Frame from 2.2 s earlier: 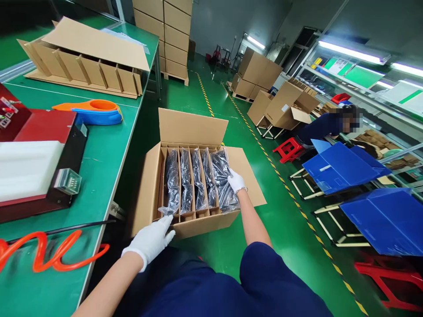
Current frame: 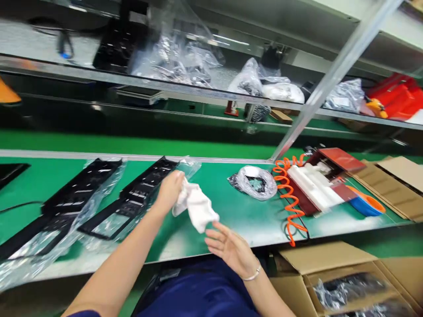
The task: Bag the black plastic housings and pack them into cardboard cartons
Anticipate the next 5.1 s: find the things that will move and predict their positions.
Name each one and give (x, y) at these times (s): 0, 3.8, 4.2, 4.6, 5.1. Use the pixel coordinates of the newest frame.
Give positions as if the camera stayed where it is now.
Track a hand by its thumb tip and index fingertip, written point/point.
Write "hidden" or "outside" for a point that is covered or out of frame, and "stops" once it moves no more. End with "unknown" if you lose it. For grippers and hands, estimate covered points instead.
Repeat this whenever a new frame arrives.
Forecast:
bagged black plastic housing: (350, 289) (350, 289) (350, 289) outside (341, 312)
open cardboard carton with dividers: (354, 286) outside outside outside outside
left hand: (182, 175)/(183, 182) outside unknown
right hand: (227, 232)/(214, 224) outside outside outside outside

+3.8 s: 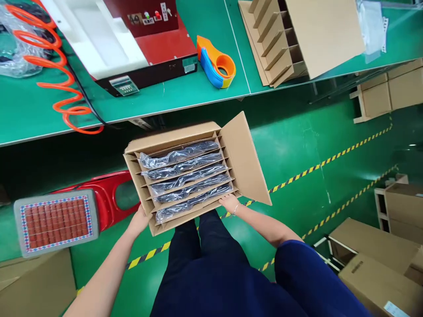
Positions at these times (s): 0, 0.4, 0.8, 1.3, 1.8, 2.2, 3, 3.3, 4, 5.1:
bagged black plastic housing: (193, 203) (193, 203) (193, 203) (193, 203) (193, 203) (193, 203) (193, 203) (193, 203) (193, 203) (187, 224)
bagged black plastic housing: (180, 155) (180, 155) (183, 166) stops
open cardboard carton with dividers: (187, 178) (178, 195) (183, 203) (182, 198) stops
right hand: (222, 205)/(221, 204) (217, 230)/(218, 226) (227, 234)/(228, 229) (211, 167)/(208, 162) (214, 171)/(210, 168) (215, 172)/(211, 167) (215, 181)/(214, 177) (216, 182)/(214, 176) (218, 197)/(215, 189) (219, 222)/(220, 210)

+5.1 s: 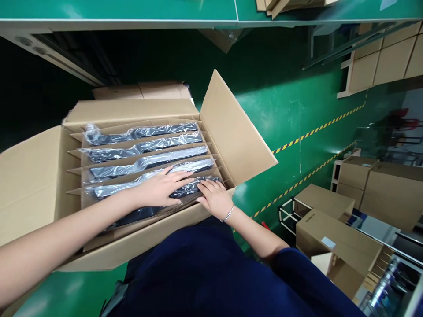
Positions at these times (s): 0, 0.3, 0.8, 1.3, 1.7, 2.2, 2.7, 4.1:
bagged black plastic housing: (145, 182) (145, 182) (145, 182) (145, 182) (145, 182) (145, 182) (145, 182) (162, 175)
left hand: (180, 196)/(192, 176) (176, 190)/(190, 176) (179, 190)/(187, 175) (188, 191)/(192, 181) (188, 189)/(189, 181) unknown
right hand: (196, 200)/(197, 186) (198, 211)/(196, 197) (201, 211)/(198, 190) (202, 210)/(198, 194) (202, 209)/(199, 194) (214, 192)/(204, 185) (218, 191)/(207, 184) (214, 190)/(205, 184)

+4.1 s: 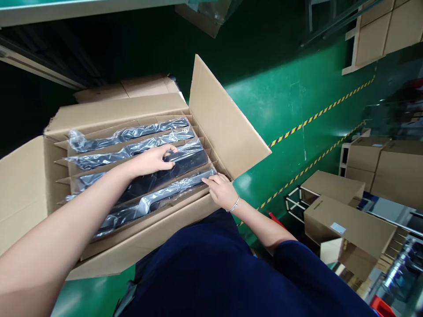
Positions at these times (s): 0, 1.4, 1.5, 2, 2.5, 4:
bagged black plastic housing: (119, 172) (143, 163) (143, 162) (145, 159) stops
left hand: (175, 165)/(176, 155) (170, 159)/(168, 155) (169, 158)/(166, 153) (164, 150)/(159, 148) (168, 142)/(173, 135) (161, 133)/(163, 130)
right hand: (210, 187)/(200, 181) (209, 185)/(200, 180) (209, 185)/(200, 180) (208, 185)/(199, 180) (209, 183)/(199, 178) (189, 160)/(186, 152)

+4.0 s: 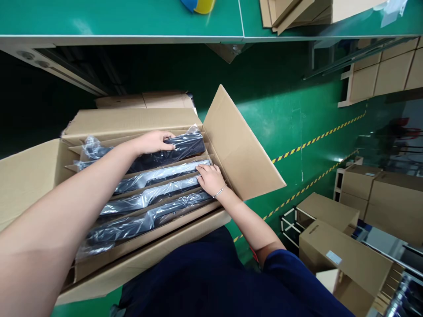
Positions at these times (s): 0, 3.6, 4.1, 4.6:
bagged black plastic housing: (151, 156) (136, 141) stops
flat cardboard sheet: hidden outside outside (366, 42)
left hand: (176, 148)/(176, 144) (103, 183)/(73, 168) (102, 182)/(88, 175) (129, 209)/(137, 198)
right hand: (197, 176)/(195, 167) (340, 14)/(344, 11) (332, 55)/(331, 45) (369, 101)/(369, 100)

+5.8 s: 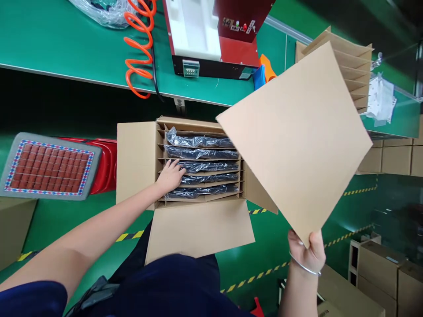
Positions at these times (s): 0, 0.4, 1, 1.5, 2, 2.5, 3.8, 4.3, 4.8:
flat cardboard sheet: (299, 141) (300, 154) (290, 167) (279, 170) (281, 177) (288, 181) (308, 180) (304, 178) (201, 171)
left hand: (180, 175)/(186, 172) (182, 160)/(185, 155) (172, 166)/(177, 156) (178, 214)/(194, 205) unknown
right hand: (311, 229)/(310, 211) (296, 233)/(299, 216) (277, 240)/(278, 228) (271, 238)/(270, 236) (243, 232)/(240, 231) (245, 241)/(242, 238) (244, 238)/(242, 235) (241, 237)/(238, 236) (167, 231)/(157, 239)

